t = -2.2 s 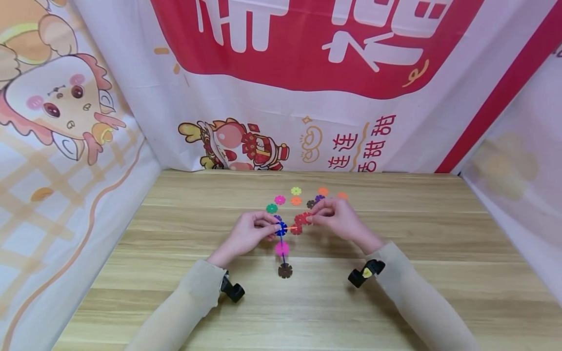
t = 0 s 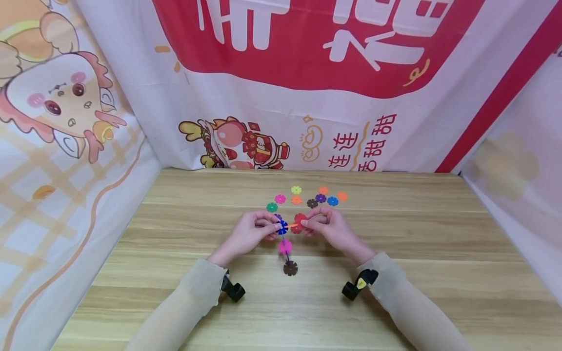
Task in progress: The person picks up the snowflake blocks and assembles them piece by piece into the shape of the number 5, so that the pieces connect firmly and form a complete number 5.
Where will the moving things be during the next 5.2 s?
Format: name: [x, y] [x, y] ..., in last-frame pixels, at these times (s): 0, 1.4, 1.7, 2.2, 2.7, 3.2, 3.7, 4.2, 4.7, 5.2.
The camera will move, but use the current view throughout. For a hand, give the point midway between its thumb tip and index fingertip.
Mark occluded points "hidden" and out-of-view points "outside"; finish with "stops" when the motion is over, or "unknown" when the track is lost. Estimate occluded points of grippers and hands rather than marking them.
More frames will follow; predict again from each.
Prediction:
multicolored snowflake block chain: [285, 246] [289, 245] [291, 251] [286, 256] [285, 257] [283, 258] [280, 256] [276, 253] stops
red snowflake block: [299, 221] [300, 222] [297, 227] [291, 230] [286, 231] [285, 232] stops
purple snowflake block: [278, 217] [278, 217] [278, 217] [278, 217] [278, 217] [277, 216] [284, 213] [295, 220] [292, 223] [290, 225]
right hand: [301, 220] [300, 221] [298, 224] [289, 228] [281, 210] [270, 218] [280, 214] [294, 219] [290, 223] [287, 225]

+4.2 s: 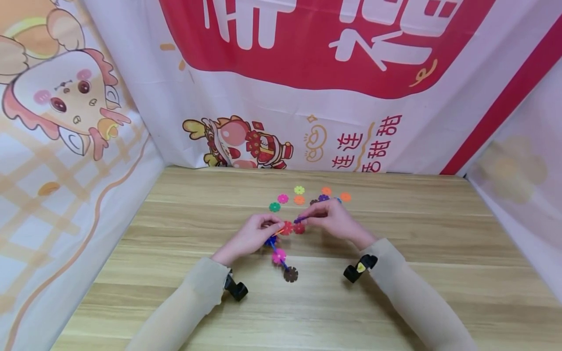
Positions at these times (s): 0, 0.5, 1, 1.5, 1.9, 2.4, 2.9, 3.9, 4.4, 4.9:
green snowflake block: [275, 207] [275, 207] [275, 207] [275, 207] [275, 207] [274, 207] [275, 207] [292, 204] [301, 209] [305, 216]
right hand: [297, 220] [293, 223] [290, 225] [289, 211] [271, 205] [271, 207] [272, 207] [290, 203] [298, 209] [303, 215]

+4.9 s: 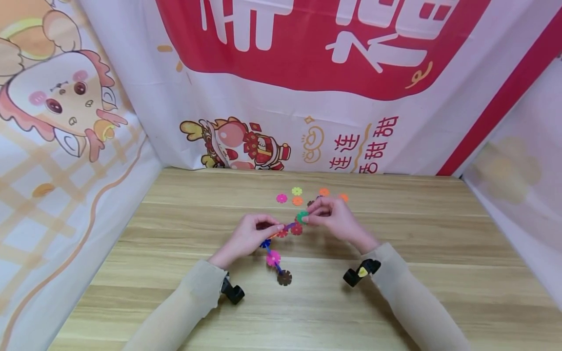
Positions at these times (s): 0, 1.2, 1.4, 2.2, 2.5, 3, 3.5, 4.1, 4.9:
multicolored snowflake block chain: [273, 255] [271, 258] [269, 258] [270, 257] [274, 256] [274, 257] [273, 258] [278, 262] [284, 259]
left hand: [279, 227] [279, 229] [278, 229] [280, 228] [283, 225] [291, 230] [289, 230] [292, 231] [294, 229]

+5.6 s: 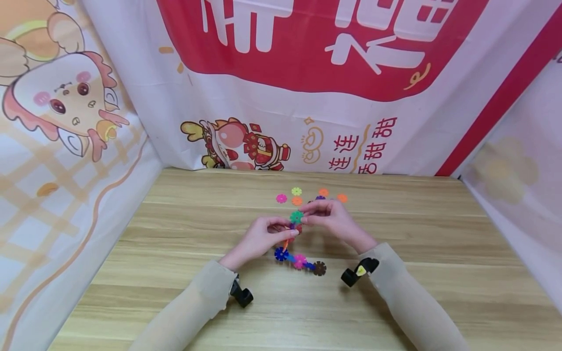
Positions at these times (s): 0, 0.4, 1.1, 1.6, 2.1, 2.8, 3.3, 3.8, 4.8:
multicolored snowflake block chain: [296, 259] [296, 259] [286, 229] [275, 223] [266, 222] [264, 213] stops
red snowflake block: hidden hidden [267, 220] [266, 225] [263, 231] [255, 227] stops
purple snowflake block: [292, 226] [292, 226] [272, 217] [271, 224] [269, 233] hidden hidden hidden hidden
green snowflake block: [297, 217] [296, 217] [278, 214] [275, 229] [275, 237] [261, 239] [259, 240] stops
pink snowflake block: [281, 198] [281, 198] [281, 198] [281, 198] [281, 198] [281, 198] [281, 198] [280, 197] [276, 221]
left hand: [291, 229] [291, 228] [272, 218] [268, 224] [262, 243] [256, 239] [253, 239] stops
right hand: [298, 215] [293, 214] [282, 213] [276, 228] [274, 236] [283, 227] [280, 202] [277, 196] [272, 221]

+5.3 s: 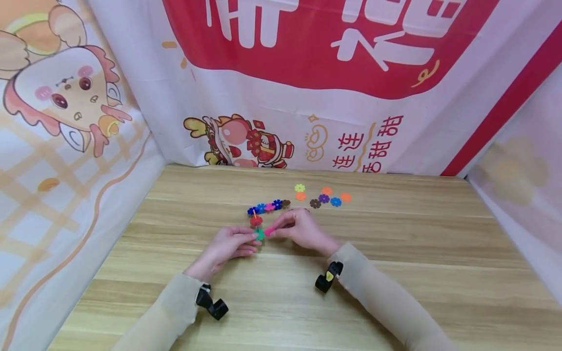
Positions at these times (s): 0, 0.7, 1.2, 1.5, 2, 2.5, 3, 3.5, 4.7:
red snowflake block: [292, 214] [292, 214] [292, 214] [292, 214] [291, 213] [290, 217] [288, 222] [281, 230] [276, 234]
right hand: [266, 232] [265, 231] [296, 209] [292, 209] [287, 214] [286, 216] [283, 217] [276, 224] [271, 229]

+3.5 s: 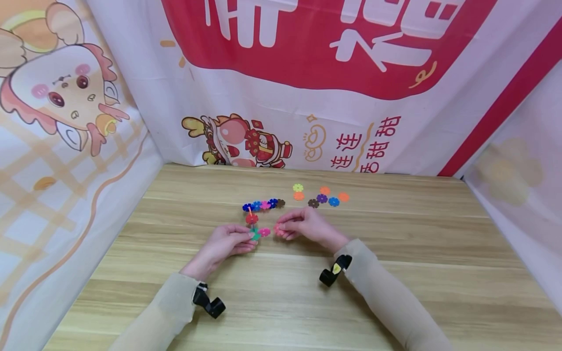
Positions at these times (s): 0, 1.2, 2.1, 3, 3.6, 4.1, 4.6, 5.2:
multicolored snowflake block chain: [262, 206] [265, 207] [259, 207] [259, 210] [258, 242] [252, 246] stops
red snowflake block: [252, 218] [254, 221] [251, 221] [256, 236] [259, 246] [265, 246] stops
green snowflake block: [255, 234] [257, 237] [259, 237] [266, 246] [275, 249] [283, 241] stops
left hand: [249, 234] [251, 236] [252, 237] [271, 227] [273, 231] [276, 222] stops
right hand: [275, 224] [269, 229] [272, 226] [277, 224] [282, 214] [301, 210] [298, 217] [297, 215]

